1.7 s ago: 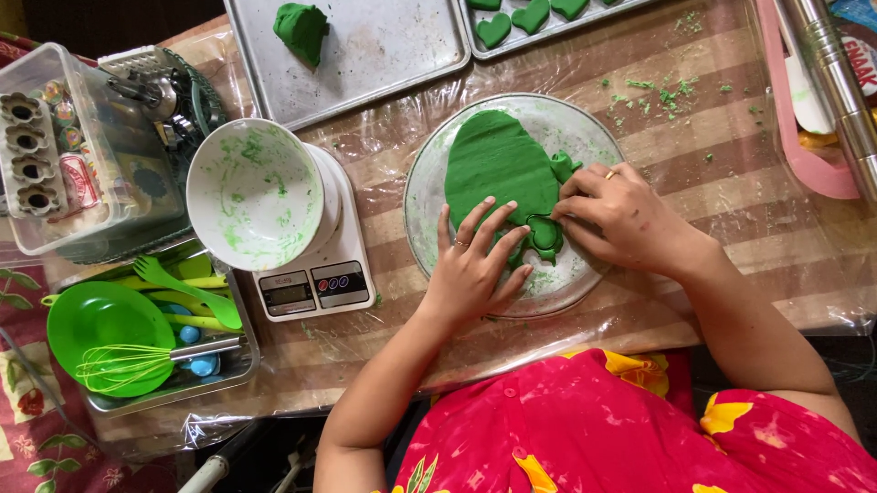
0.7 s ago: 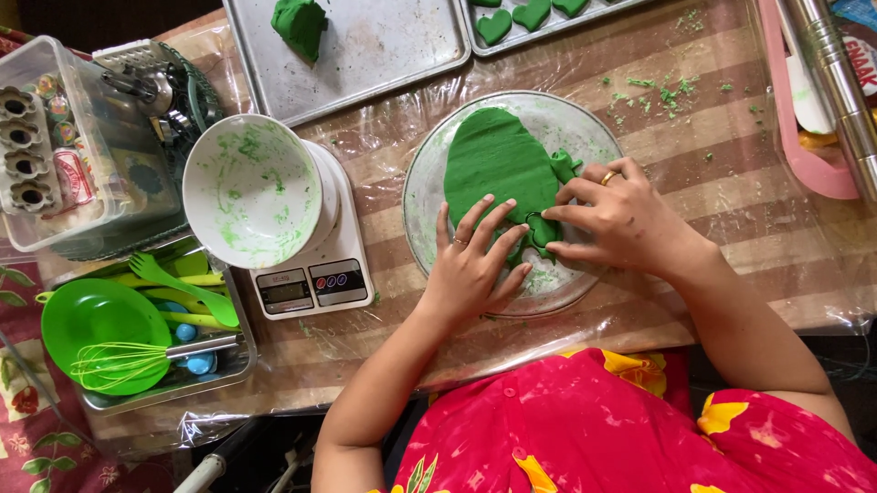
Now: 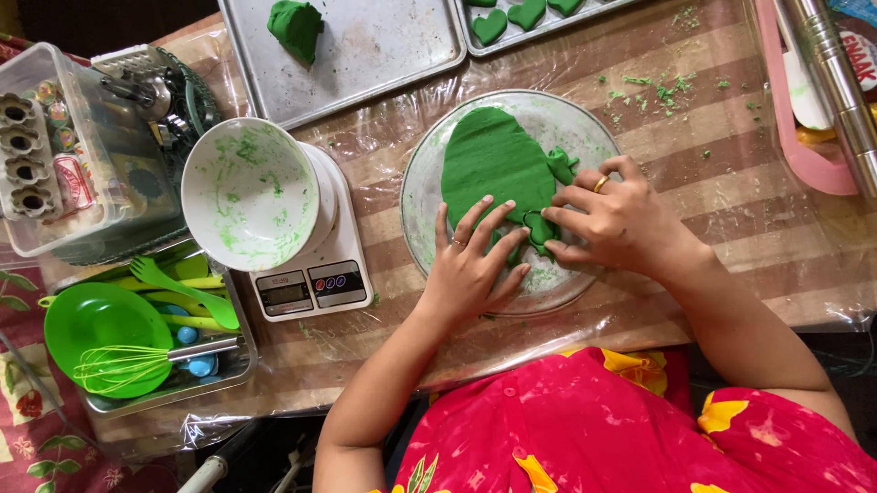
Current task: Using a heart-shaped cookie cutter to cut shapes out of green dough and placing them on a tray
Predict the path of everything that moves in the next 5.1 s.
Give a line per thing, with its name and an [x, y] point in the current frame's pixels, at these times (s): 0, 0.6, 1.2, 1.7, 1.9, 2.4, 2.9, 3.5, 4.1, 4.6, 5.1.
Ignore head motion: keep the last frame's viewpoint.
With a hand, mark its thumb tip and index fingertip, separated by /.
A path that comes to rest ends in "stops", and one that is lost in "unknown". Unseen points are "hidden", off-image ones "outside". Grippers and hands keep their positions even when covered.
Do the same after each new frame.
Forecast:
right hand: [547, 235]/[551, 214] [543, 231]/[549, 209] [541, 220]/[548, 203] [542, 214]/[548, 205] [549, 206]/[555, 201] [544, 215]/[554, 197] [549, 209]/[558, 201] [541, 221]/[553, 208] stops

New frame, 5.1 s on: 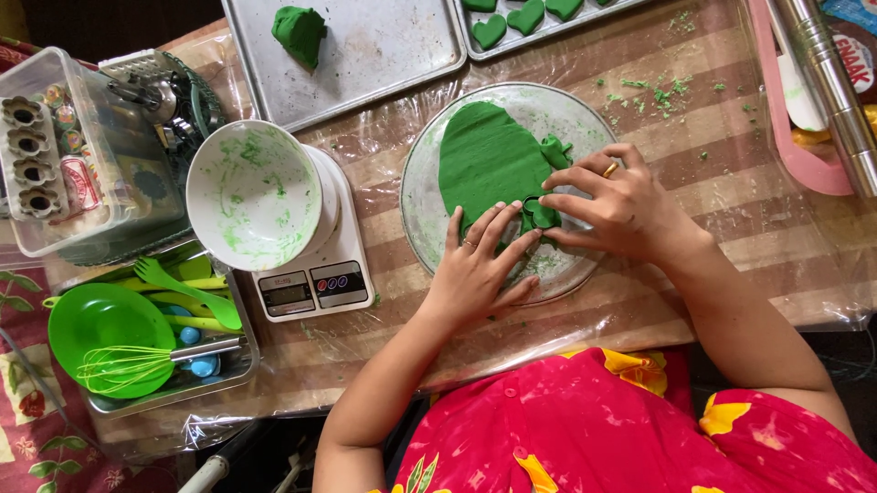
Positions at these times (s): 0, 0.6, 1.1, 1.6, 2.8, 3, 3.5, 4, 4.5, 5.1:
green dough heart: hidden hidden hidden hidden hidden hidden hidden hidden [541, 215] [524, 228]
left hand: [537, 274]/[538, 233] [537, 273]/[538, 234] [537, 274]/[539, 232] [535, 273]/[535, 227] [533, 272]/[536, 227] [534, 272]/[537, 228] [536, 271]/[538, 231] [535, 272]/[536, 229] [534, 271]/[535, 229] [505, 258]/[502, 210]
right hand: [544, 222]/[549, 200] [544, 219]/[553, 203] [545, 222]/[556, 206] [543, 221]/[557, 215] [542, 219]/[553, 216] [544, 217]/[553, 214] [544, 219]/[555, 213] [546, 216]/[552, 214] [550, 212]/[553, 212] [541, 235]/[539, 233]

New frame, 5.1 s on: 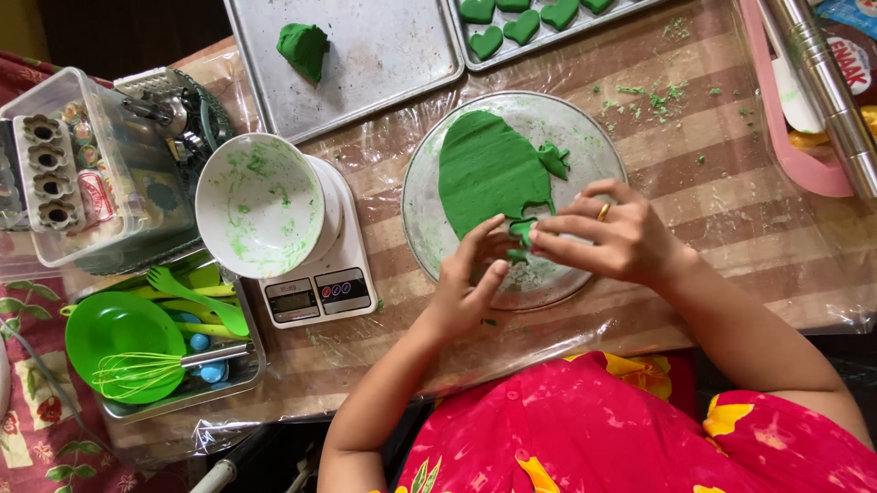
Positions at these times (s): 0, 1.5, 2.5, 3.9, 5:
metal heart-shaped cookie cutter: [528, 231] [542, 241] [569, 247] [577, 199] [577, 199]
green dough heart: [522, 233] [510, 235] [506, 252] [499, 243] [503, 246]
left hand: [505, 263]/[501, 216] [488, 244]/[498, 218] [499, 263]/[487, 220] [484, 243]/[477, 216] [488, 244]/[481, 220]
right hand: [538, 240]/[536, 238] [540, 243]/[537, 233] [523, 274]/[526, 228] [517, 267]/[508, 234] [524, 248]/[527, 249]

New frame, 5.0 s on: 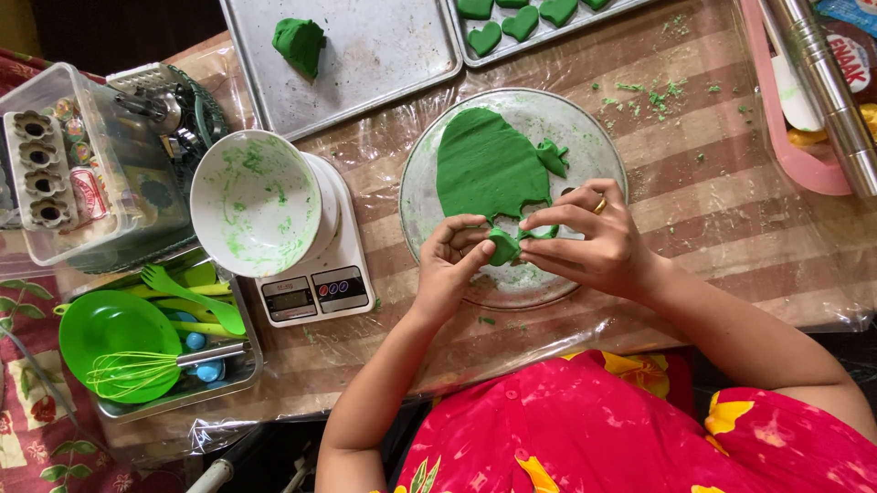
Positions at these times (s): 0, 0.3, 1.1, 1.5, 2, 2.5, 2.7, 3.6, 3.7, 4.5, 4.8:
green dough heart: [502, 246] [507, 248] [505, 249] [506, 248] [512, 253] [523, 255] [521, 257] [522, 253] [522, 253] [522, 242] [525, 240]
left hand: [487, 244]/[479, 220] [496, 250]/[486, 226] [510, 259]/[504, 240] [509, 258]/[503, 240] [511, 260]/[504, 242] [513, 265]/[504, 238] [510, 264]/[504, 238] [503, 253]/[499, 246] [503, 253]/[499, 247] [494, 251]/[504, 234] [498, 257]/[505, 233]
right hand: [523, 249]/[526, 250] [521, 253]/[524, 241] [520, 245]/[521, 245] [521, 244]/[519, 245] [518, 265]/[516, 239] [531, 249]/[513, 230] [531, 252]/[508, 233] [533, 251]/[515, 226] [533, 252]/[515, 226] [534, 241]/[522, 215] [536, 238]/[524, 212]

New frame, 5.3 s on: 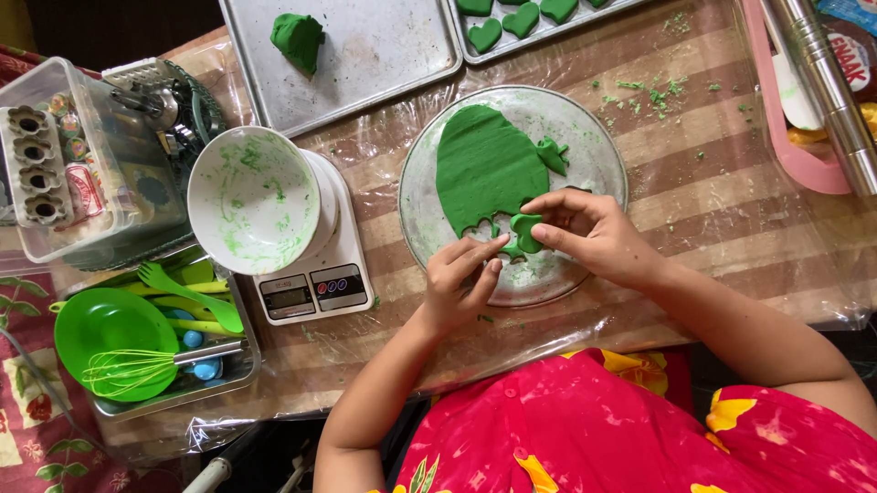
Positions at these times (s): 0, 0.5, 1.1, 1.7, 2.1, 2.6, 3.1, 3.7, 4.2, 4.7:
left hand: [497, 257]/[506, 233] [507, 258]/[507, 239] [508, 255]/[508, 245] [506, 255]/[507, 250] [507, 257]/[508, 252] [504, 254]/[505, 249] [497, 250]/[499, 251] [507, 258]/[504, 255] [504, 254]/[504, 256] [504, 250]/[502, 248]
right hand: [538, 229]/[526, 204] [533, 240]/[524, 210] [529, 251]/[518, 222] [532, 251]/[521, 221] [531, 252]/[521, 223] [529, 254]/[521, 229] [530, 249]/[523, 220] stops

